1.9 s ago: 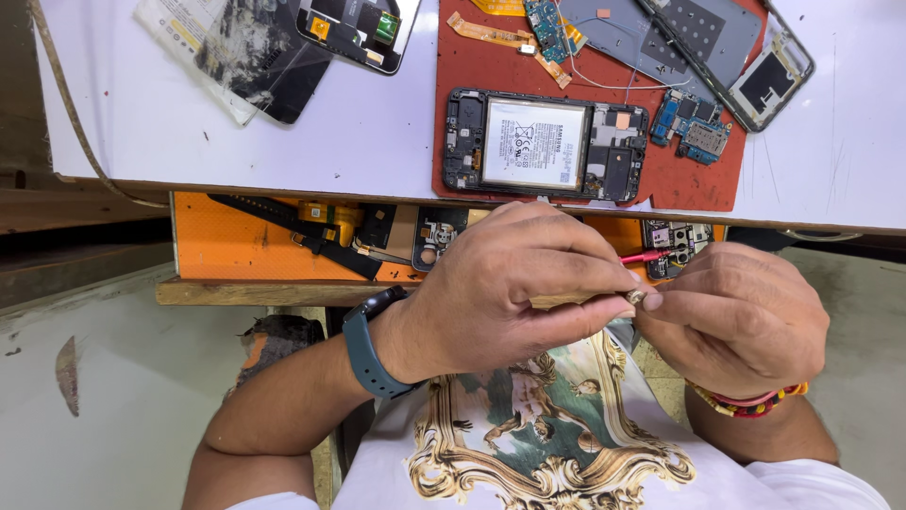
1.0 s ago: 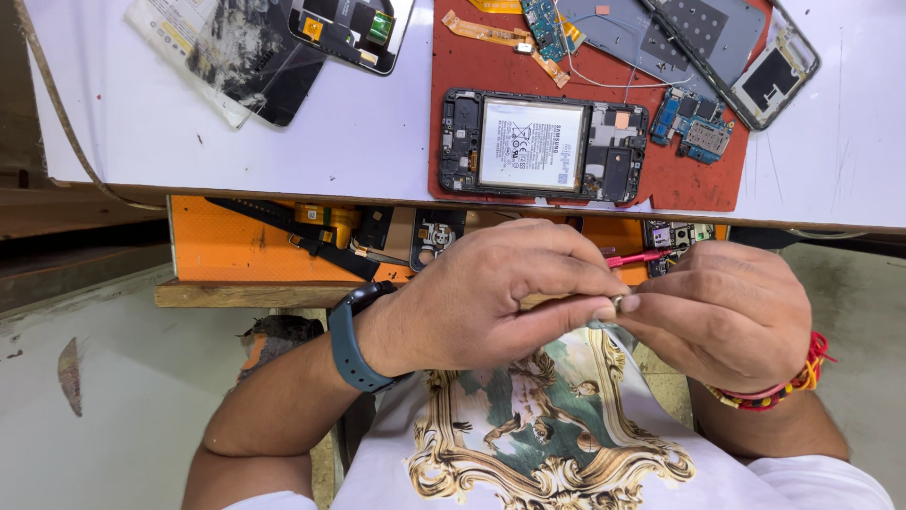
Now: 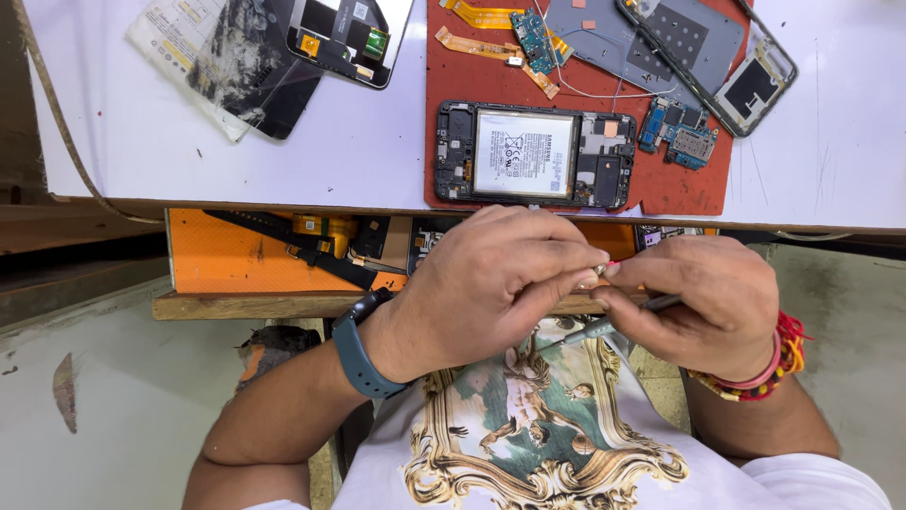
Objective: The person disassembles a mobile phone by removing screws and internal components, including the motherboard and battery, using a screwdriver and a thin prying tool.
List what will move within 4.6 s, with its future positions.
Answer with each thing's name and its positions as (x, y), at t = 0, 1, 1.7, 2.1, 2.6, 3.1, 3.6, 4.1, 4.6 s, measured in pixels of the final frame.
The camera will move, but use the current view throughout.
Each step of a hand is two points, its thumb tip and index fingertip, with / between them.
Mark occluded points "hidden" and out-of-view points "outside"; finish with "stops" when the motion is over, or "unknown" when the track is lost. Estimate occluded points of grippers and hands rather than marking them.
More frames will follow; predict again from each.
small round metal vibration motor: (600, 269) (597, 256) (600, 250) (604, 257) (587, 253) (594, 252) (578, 251) (573, 259) (591, 259)
silver-blue precision screwdriver: (602, 327) (592, 304) (628, 333) (608, 319) (591, 305) (584, 309) (580, 305) (570, 312) (596, 324)
left hand: (581, 283)/(603, 264) (573, 271)/(594, 244) (591, 265)/(600, 253) (591, 272)/(604, 255) (578, 266)/(585, 246) (582, 262)/(586, 238) (568, 262)/(566, 248) (565, 266)/(548, 260) (574, 270)/(569, 260)
right hand: (601, 290)/(615, 277) (615, 251)/(617, 249) (643, 265)/(641, 267) (637, 259)/(641, 259) (596, 263)/(609, 252) (604, 255)/(614, 244) (584, 256)/(593, 249) (579, 267)/(590, 254) (604, 261)/(601, 253)

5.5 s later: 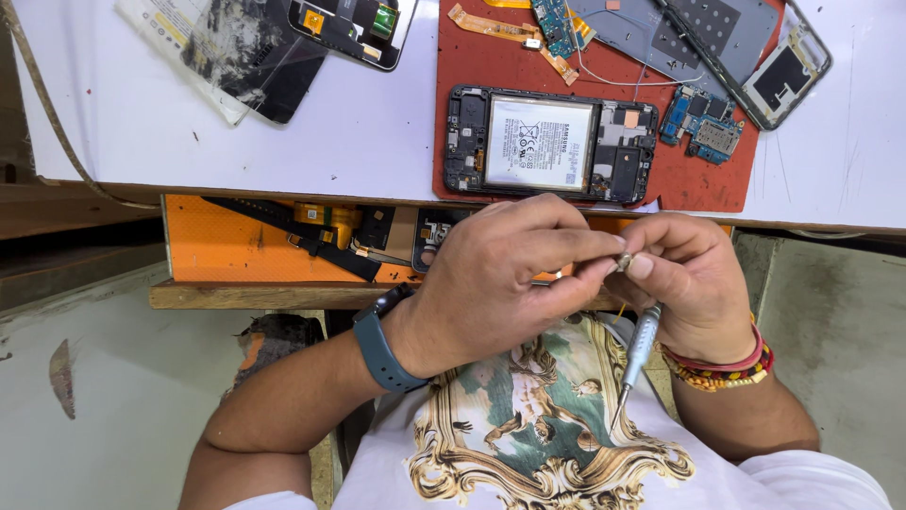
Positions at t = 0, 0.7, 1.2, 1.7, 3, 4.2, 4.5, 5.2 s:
small round metal vibration motor: (623, 262) (624, 268) (628, 284) hidden (619, 264) (617, 271) (622, 266) (616, 255)
silver-blue precision screwdriver: (644, 337) (624, 333) (638, 343) (626, 337) (615, 327) (604, 303) (601, 296) (607, 287)
left hand: (597, 272)/(616, 243) (604, 279)/(627, 252) (606, 292)/(629, 269) (604, 294)/(631, 270) (600, 277)/(620, 252) (600, 282)/(619, 269) (604, 270)/(621, 263) (601, 267)/(615, 252)
right hand: (639, 263)/(628, 253) (637, 269)/(636, 253) (637, 274)/(634, 269) (632, 272)/(628, 264) (634, 268)/(635, 258) (613, 259)/(641, 268) (616, 264)/(643, 265) (630, 247)/(645, 240)

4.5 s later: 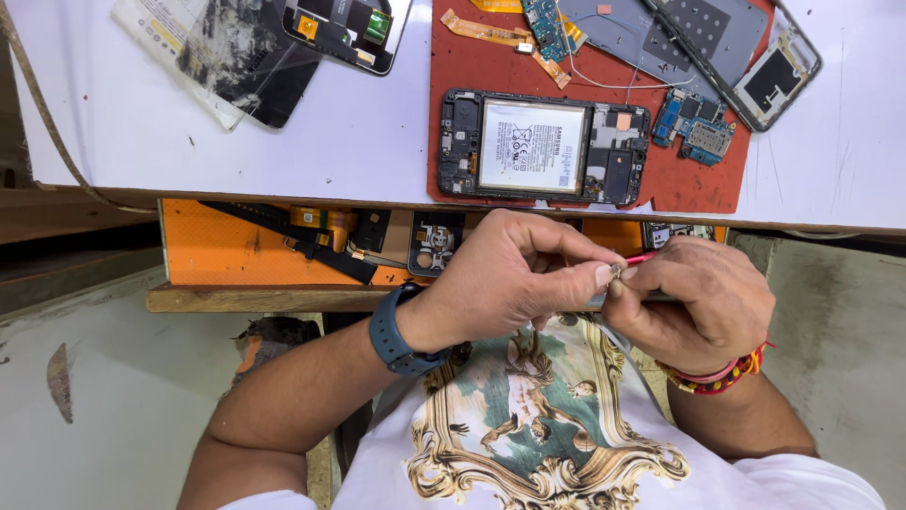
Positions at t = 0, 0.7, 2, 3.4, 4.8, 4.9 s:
small round metal vibration motor: (617, 269) (612, 258) (609, 252) (584, 231) hidden hidden
silver-blue precision screwdriver: (597, 299) (603, 290) (601, 277) (866, 126) (895, 102) (895, 102)
thin metal prying tool: hidden hidden hidden (849, 192) (618, 211) (613, 213)
left hand: (600, 274)/(617, 267) (596, 270)/(611, 255) (596, 263)/(607, 248) (576, 245)/(569, 238) (587, 245)/(602, 206) (580, 238)/(599, 187)
right hand: (612, 267)/(639, 268) (626, 250)/(640, 243) (625, 246)/(631, 243) outside/(869, 172) (634, 229)/(643, 217) (644, 222)/(653, 211)

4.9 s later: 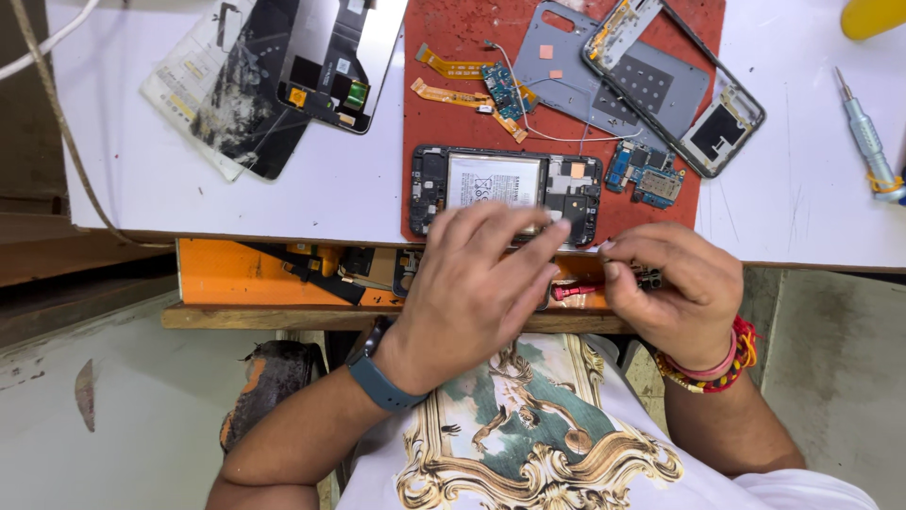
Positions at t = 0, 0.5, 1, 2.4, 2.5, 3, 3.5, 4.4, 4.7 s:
small round metal vibration motor: hidden (606, 230) hidden hidden (616, 212) stops
silver-blue precision screwdriver: (866, 137) (866, 137) (866, 137) (866, 137) (866, 137) (866, 137) (829, 159) (761, 230) (672, 229)
thin metal prying tool: (582, 249) (569, 247) (573, 246) (579, 241) (578, 240) (738, 191) hidden hidden hidden
left hand: (547, 275)/(561, 229) (515, 258)/(534, 241) (519, 261)/(530, 239) (532, 248)/(542, 237) (531, 248)/(540, 237) (529, 251)/(539, 237) (525, 250)/(536, 240) (529, 245)/(538, 232) (536, 241)/(539, 208)
right hand: (611, 257)/(618, 247) (610, 229)/(616, 221) (616, 227)/(616, 221) (620, 219)/(627, 213) (618, 218)/(624, 211) (723, 193)/(731, 186) (819, 187)/(851, 172) (778, 251)/(740, 205) (653, 239)/(649, 224)

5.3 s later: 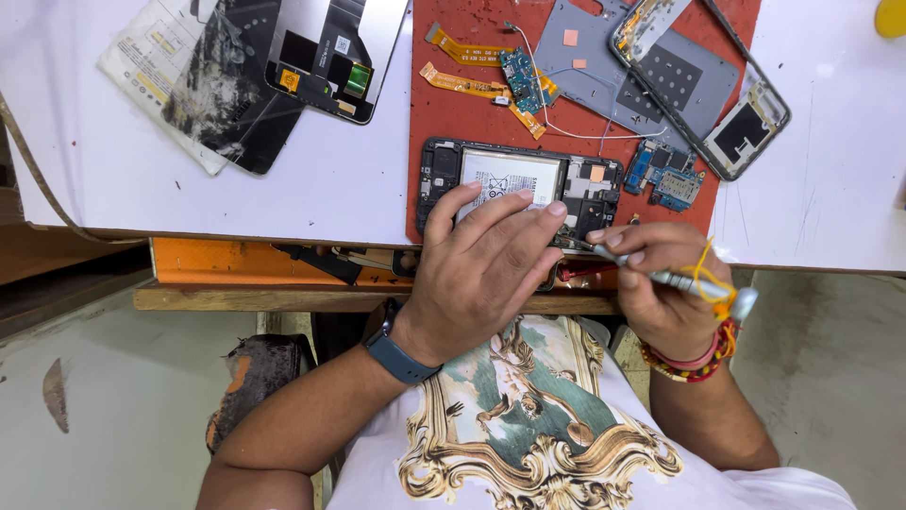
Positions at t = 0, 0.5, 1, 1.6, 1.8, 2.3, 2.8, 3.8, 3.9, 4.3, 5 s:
silver-blue precision screwdriver: (665, 275) (665, 283) (692, 280) (672, 259) (672, 252) (671, 207) (686, 228) (592, 309) (570, 317) (526, 347) (459, 420)
open phone chassis with battery: (520, 195) (520, 195) (513, 208) (512, 212) (511, 214) (505, 211) (494, 208) (525, 214) stops
left hand: (556, 260)/(559, 211) (554, 263)/(555, 211) (508, 267)/(500, 156) (504, 272)/(493, 164) (504, 273)/(494, 167) (503, 275)/(499, 172) (496, 282)/(479, 154) (470, 281)/(473, 150) (472, 279)/(477, 152) stops
right hand: (626, 266)/(637, 262) (625, 269)/(636, 262) (652, 266)/(682, 254) (629, 235)/(654, 237) (629, 226)/(652, 228) (642, 193)/(652, 182) (653, 201)/(676, 191) (588, 280)/(583, 260) (566, 290)/(567, 268) (524, 312)/(530, 293) (491, 365)/(461, 340)

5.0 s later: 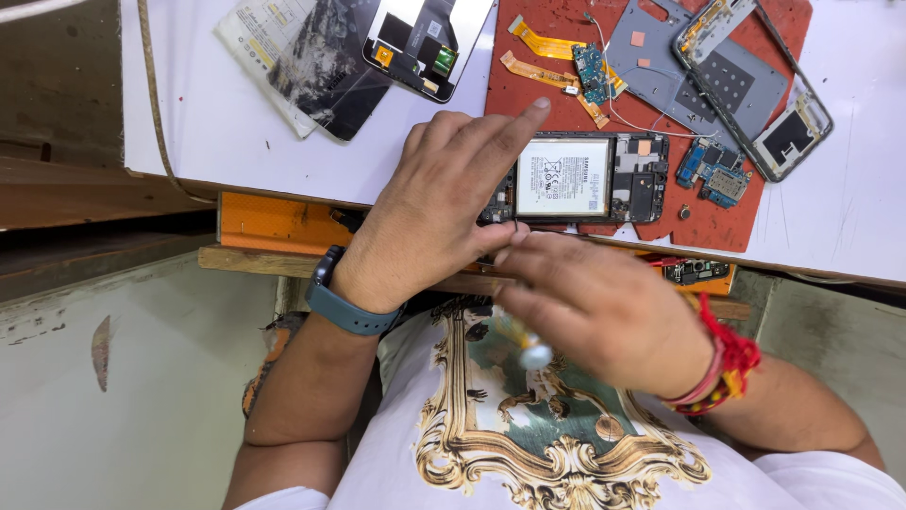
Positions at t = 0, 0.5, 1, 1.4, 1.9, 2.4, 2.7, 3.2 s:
silver-blue precision screwdriver: (521, 329) (510, 298) (502, 295) (501, 297) (537, 292) (590, 280) (598, 282) (600, 290)
left hand: (514, 233)/(539, 101) (497, 224)/(538, 108) (529, 223)/(534, 100) (528, 217)/(529, 126) (533, 217)/(517, 141) stops
right hand: (532, 316)/(507, 287) (521, 328)/(482, 306) (513, 321)/(476, 298) (513, 320)/(478, 300) (542, 329)/(520, 310) (583, 307)/(575, 286) (589, 312)/(587, 291) (594, 318)/(595, 302)

